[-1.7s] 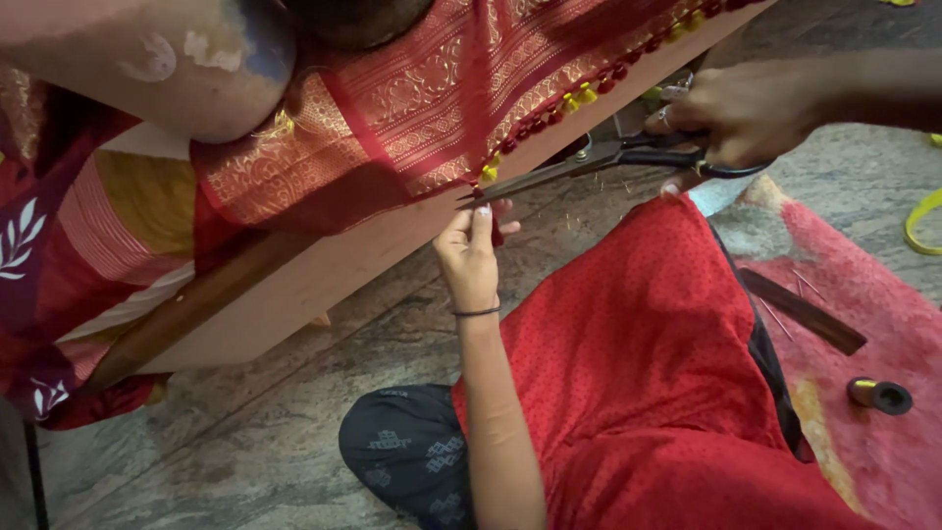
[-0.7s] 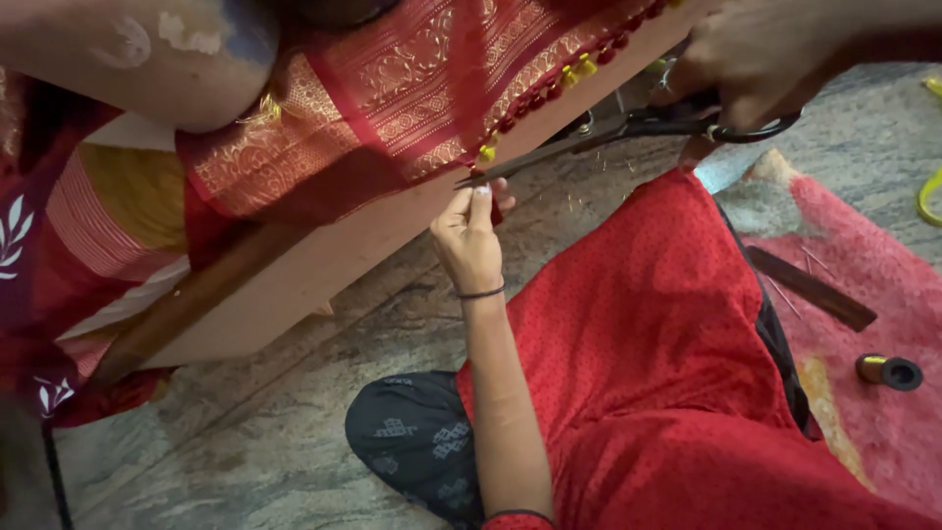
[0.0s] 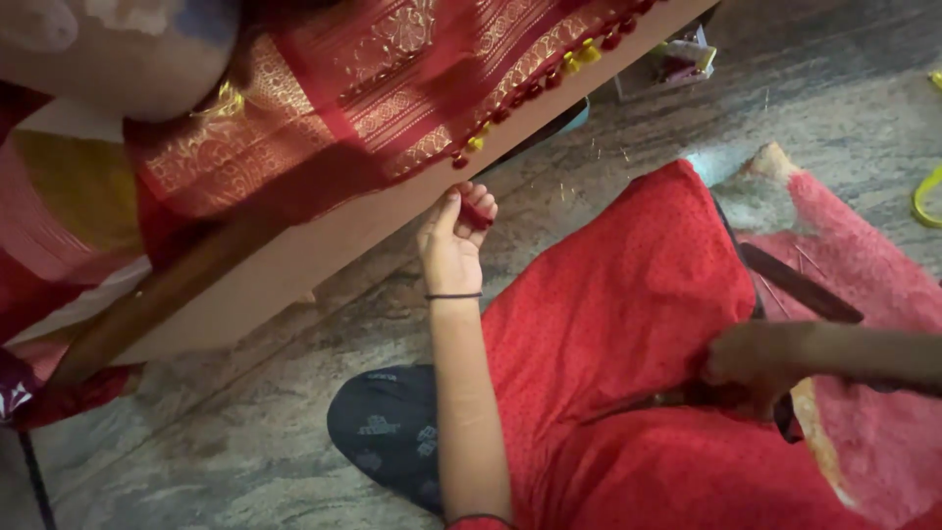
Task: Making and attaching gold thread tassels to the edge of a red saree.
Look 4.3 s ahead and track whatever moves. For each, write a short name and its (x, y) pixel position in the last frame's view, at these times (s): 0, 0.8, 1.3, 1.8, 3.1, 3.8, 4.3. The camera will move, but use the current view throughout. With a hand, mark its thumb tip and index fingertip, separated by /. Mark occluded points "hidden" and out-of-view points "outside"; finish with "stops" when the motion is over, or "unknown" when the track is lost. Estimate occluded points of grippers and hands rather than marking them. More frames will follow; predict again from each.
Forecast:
long steel needle: hidden (636, 264) (670, 269) (670, 269) hidden hidden (645, 269)
left hand: (452, 194)/(466, 189) (466, 197)/(461, 191) (467, 184)/(475, 183) (455, 165)/(449, 168) (417, 176)/(411, 156) (434, 171)/(434, 147) (426, 173)/(452, 146)
right hand: (737, 405)/(724, 373) (649, 280)/(658, 300) (685, 249)/(704, 241) (520, 181)/(520, 181) (479, 155)/(465, 144) (483, 133)/(474, 101) (666, 281)/(663, 276)

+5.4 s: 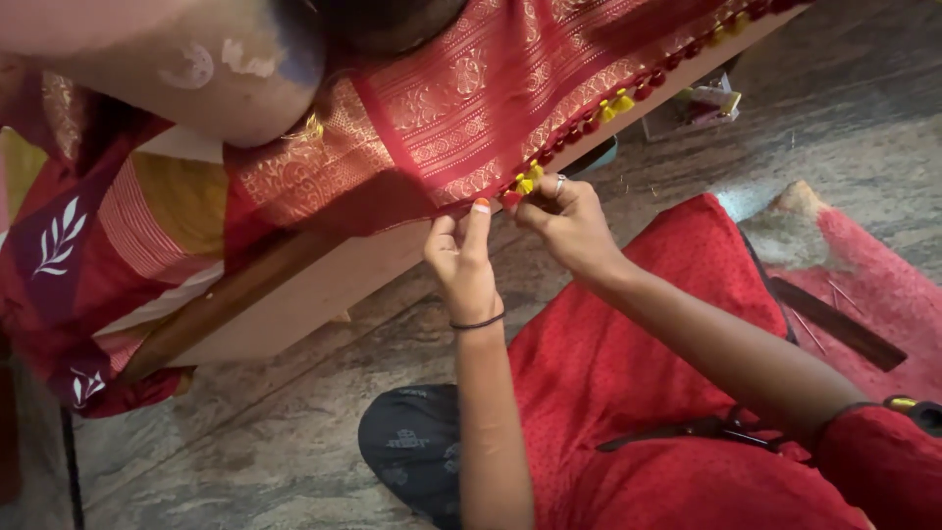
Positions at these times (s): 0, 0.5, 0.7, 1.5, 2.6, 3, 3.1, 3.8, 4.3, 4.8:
red tassel thread bundle: (511, 203) (511, 207) (517, 208) (521, 213) (519, 225) (511, 235) (508, 237) (513, 223) (511, 222) (520, 221)
left hand: (478, 206)/(482, 200) (481, 210)/(482, 202) (486, 211)/(487, 198) (491, 214)/(491, 204) (490, 214)/(490, 200) (491, 214)/(488, 196) (484, 212)/(485, 198) (485, 179)/(495, 175) (482, 176)/(490, 170) (482, 208)/(492, 192)
right hand: (515, 210)/(509, 206) (514, 216)/(506, 211) (512, 217)/(503, 211) (515, 220)/(510, 218) (516, 221)/(504, 213) (517, 214)/(531, 156) (508, 208)/(497, 186) (516, 216)/(510, 212) stops

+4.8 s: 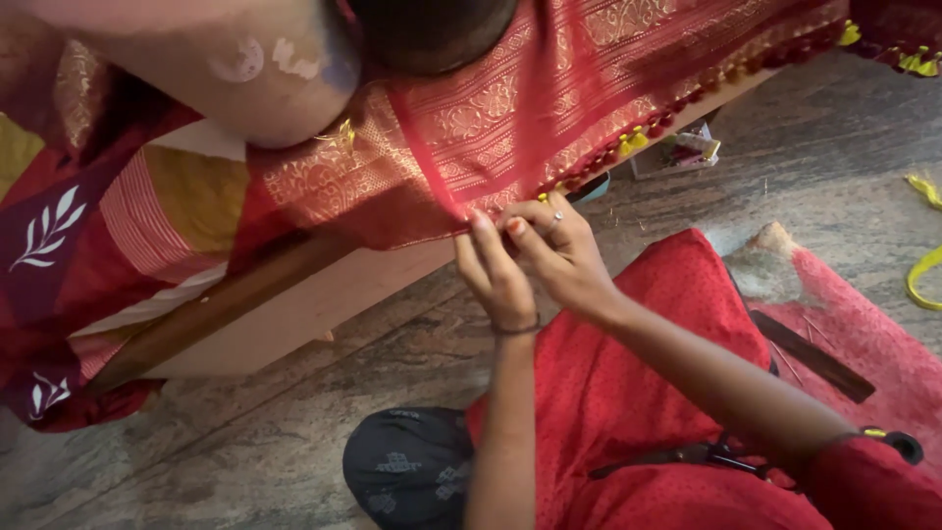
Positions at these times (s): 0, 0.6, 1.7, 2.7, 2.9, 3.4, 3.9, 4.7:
red tassel thread bundle: (517, 229) (530, 226) (542, 208) (513, 224) (511, 229) (506, 222) (502, 212) (502, 214)
left hand: (479, 217)/(488, 204) (522, 206)/(536, 194) (522, 212)/(541, 203) (503, 217)/(485, 224) (501, 219)/(483, 224) (499, 220)/(485, 224) (489, 219)/(490, 204) (496, 223)/(492, 210)
right hand: (510, 231)/(502, 225) (541, 176)/(529, 170) (535, 145)/(530, 144) (537, 268)/(529, 267) (549, 312)/(525, 294) (526, 211)/(521, 214) (508, 221)/(500, 220) (508, 225)/(499, 231)

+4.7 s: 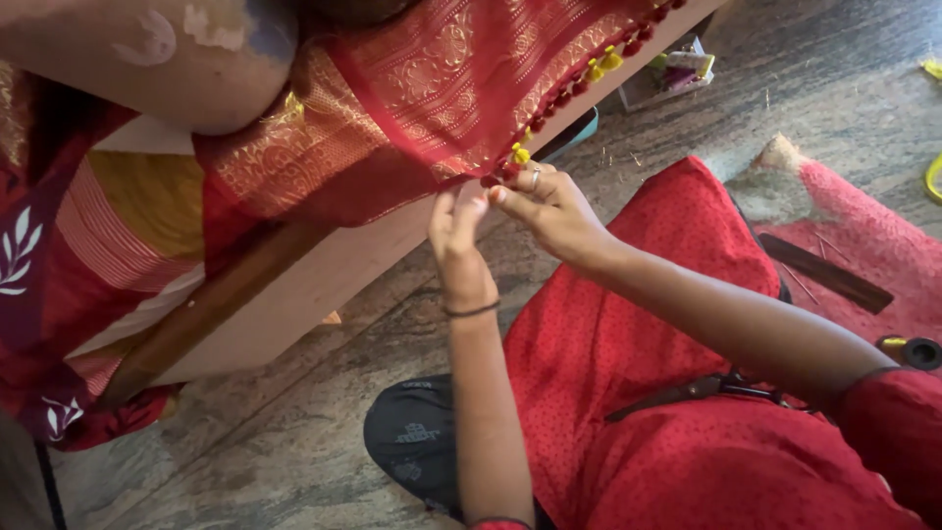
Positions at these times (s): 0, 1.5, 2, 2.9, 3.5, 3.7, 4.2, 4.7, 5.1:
dark brown comb: (826, 272) (565, 178) (543, 167) (648, 287) (648, 287) (648, 287) (667, 281) (549, 187) (541, 181)
left hand: (483, 194)/(477, 179) (490, 197)/(502, 192) (493, 202)/(496, 188) (485, 198)/(495, 191) (465, 183)/(480, 181) (477, 175)/(491, 177) (470, 176)/(481, 172) stops
right hand: (497, 194)/(488, 201) (563, 186)/(544, 166) (541, 189)/(502, 172) (576, 251)/(571, 237) (492, 193)/(484, 192) (516, 205)/(502, 194) (642, 294)/(639, 289) (553, 197)/(521, 176) (549, 184)/(511, 177)

